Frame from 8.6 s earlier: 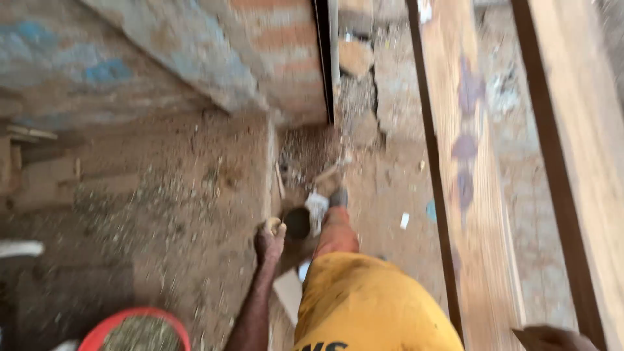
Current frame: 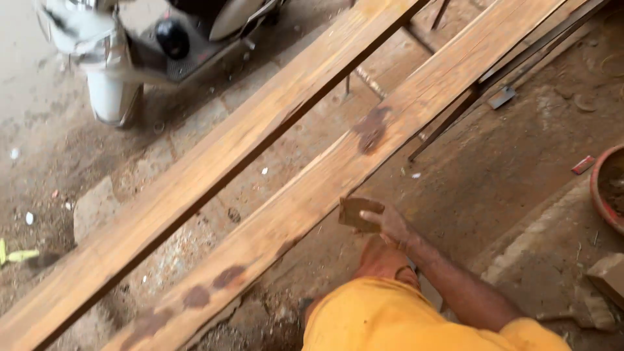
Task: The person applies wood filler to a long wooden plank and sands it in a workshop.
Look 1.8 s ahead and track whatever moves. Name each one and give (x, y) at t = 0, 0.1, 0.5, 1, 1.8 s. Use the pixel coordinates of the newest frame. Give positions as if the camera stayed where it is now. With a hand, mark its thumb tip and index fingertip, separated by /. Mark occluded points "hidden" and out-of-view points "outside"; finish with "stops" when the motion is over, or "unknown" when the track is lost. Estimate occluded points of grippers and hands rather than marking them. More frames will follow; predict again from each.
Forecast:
small folded piece of brown sandpaper: (359, 214) (399, 198) (562, 176) (595, 181) outside
right hand: (364, 215)/(357, 203) (405, 196)/(397, 185) (568, 178)/(569, 167) (599, 171)/(603, 170) outside

